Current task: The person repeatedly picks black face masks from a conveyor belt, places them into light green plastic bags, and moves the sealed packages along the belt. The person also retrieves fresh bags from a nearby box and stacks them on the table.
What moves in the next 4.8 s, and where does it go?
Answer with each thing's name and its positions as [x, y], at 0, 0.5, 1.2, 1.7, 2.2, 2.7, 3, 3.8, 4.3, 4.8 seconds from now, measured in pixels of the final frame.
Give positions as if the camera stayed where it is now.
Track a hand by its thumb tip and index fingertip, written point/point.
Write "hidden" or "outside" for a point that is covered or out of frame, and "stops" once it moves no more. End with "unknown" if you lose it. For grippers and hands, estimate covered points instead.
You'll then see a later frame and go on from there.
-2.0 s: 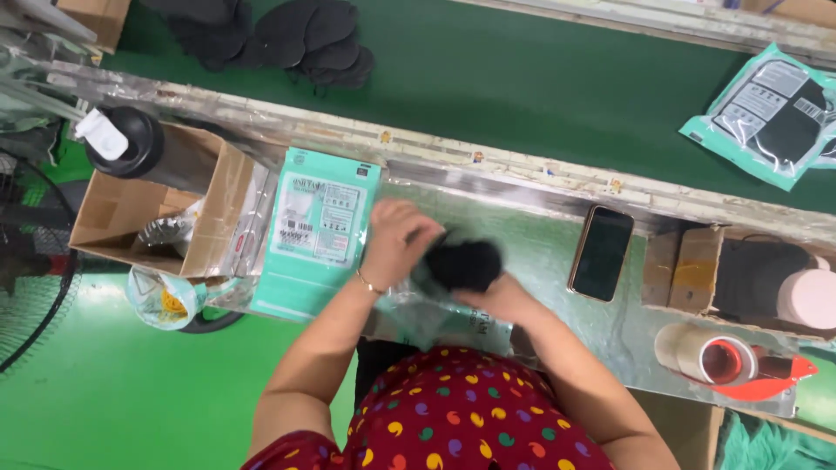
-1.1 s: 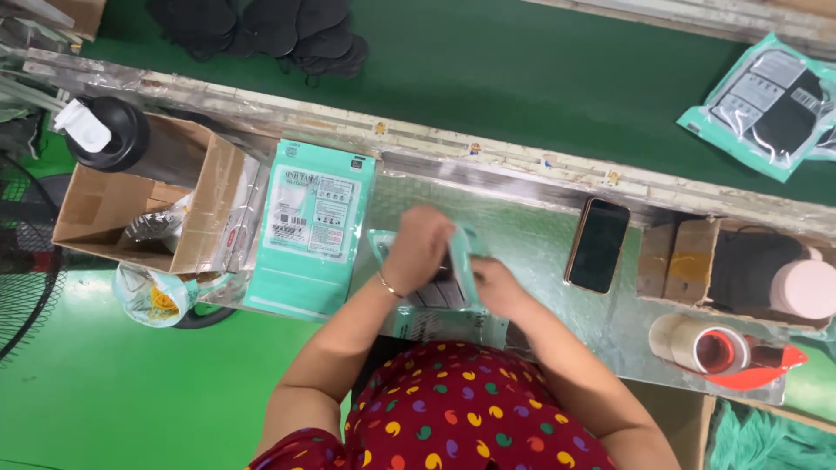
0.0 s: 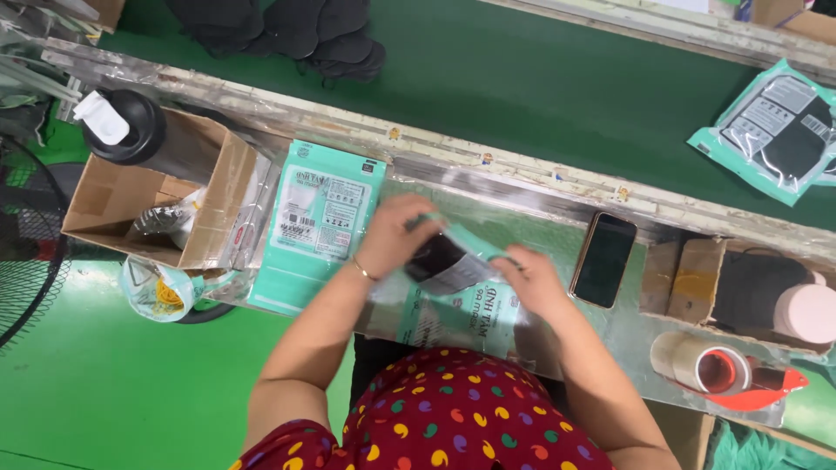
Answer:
stack of black face masks: [444, 261] [708, 148] stops
light green plastic bag: [452, 261] [698, 148] stops
stack of black face masks: [323, 35] [332, 35] [508, 241] [480, 264] [478, 270] [504, 238] [501, 242] [443, 283] [451, 285] [610, 144]
light green plastic bag: hidden hidden hidden hidden [321, 231] [410, 204] [413, 231] [447, 278] [455, 281] [598, 142]
left hand: [438, 222]/[430, 214] [316, 37]/[310, 27] [454, 249]/[482, 230] [455, 267]/[462, 220] [337, 176]/[326, 164] [430, 251]/[441, 246] [451, 264]/[463, 253] [458, 242]/[450, 234] [464, 261]/[459, 250] [384, 126]/[358, 87]
right hand: [496, 264]/[499, 261] [515, 255]/[510, 252] [500, 249]/[512, 216] [491, 271]/[498, 243] [487, 277]/[493, 248] [483, 263]/[482, 245] [472, 270]/[472, 253] [475, 280]/[480, 277] [479, 270]/[484, 268] [554, 234]/[547, 226]

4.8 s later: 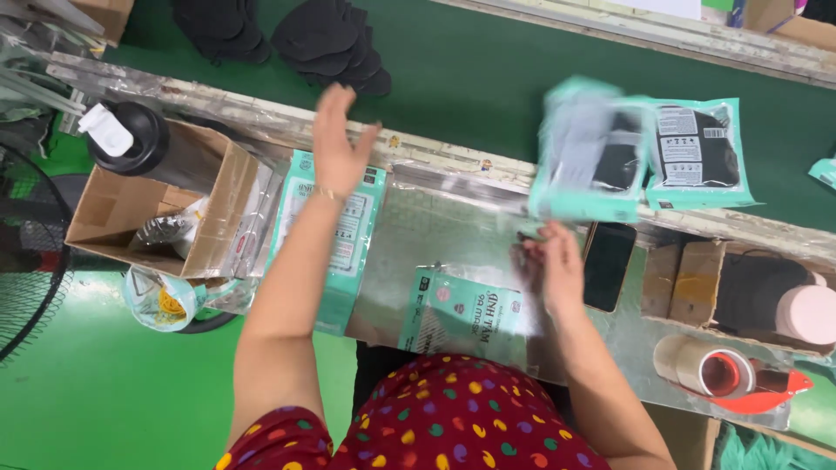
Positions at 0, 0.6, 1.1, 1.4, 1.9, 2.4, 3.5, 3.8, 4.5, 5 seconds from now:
stack of black face masks: [604, 154] [639, 120] stops
light green plastic bag: [592, 153] [634, 115] stops
stack of black face masks: [329, 46] [384, 75] [497, 267] [486, 273] [489, 262] [478, 294] [536, 255] [515, 270] [446, 287] [458, 311]
light green plastic bag: hidden hidden hidden hidden hidden hidden [439, 252] [432, 257] [446, 277] [464, 305]
left hand: [379, 133]/[352, 95] [375, 107]/[377, 99] [396, 98]/[373, 75] [363, 93]/[352, 89] [444, 264]/[454, 218] [452, 275]/[464, 245] [454, 287]/[464, 278] [468, 263]/[467, 243] [463, 251]/[461, 245] [474, 280]/[470, 271]
right hand: [550, 241]/[543, 233] [496, 264]/[500, 250] [497, 286]/[502, 265] [490, 291]/[492, 269] [493, 287]/[511, 263] [478, 290]/[500, 243] [503, 270]/[506, 252] [479, 290]/[481, 267] [467, 305]/[466, 295] [483, 285]/[481, 279]

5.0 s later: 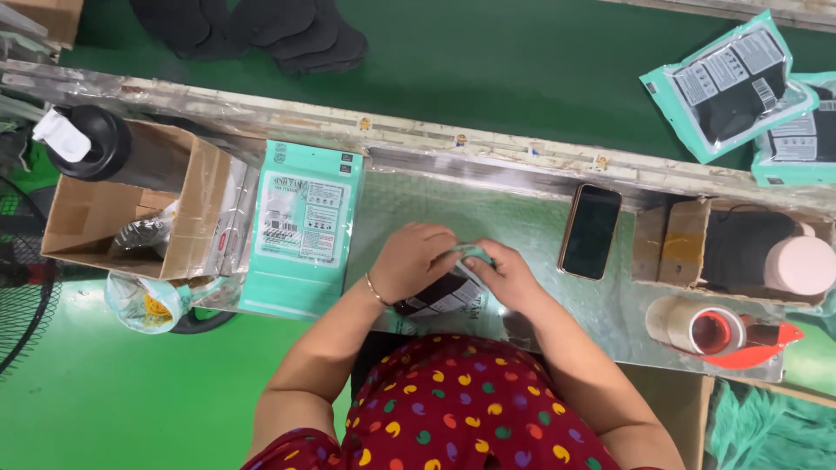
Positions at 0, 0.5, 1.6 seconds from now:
stack of black face masks: [438, 290] [489, 204] [616, 68]
light green plastic bag: [444, 283] [495, 202] [615, 61]
stack of black face masks: [300, 33] [300, 33] [470, 254]
left hand: [456, 259]/[452, 249] [388, 183]/[383, 166] [451, 286]/[443, 221]
right hand: [468, 263]/[467, 258] [516, 239]/[510, 238] [475, 284]/[488, 240]

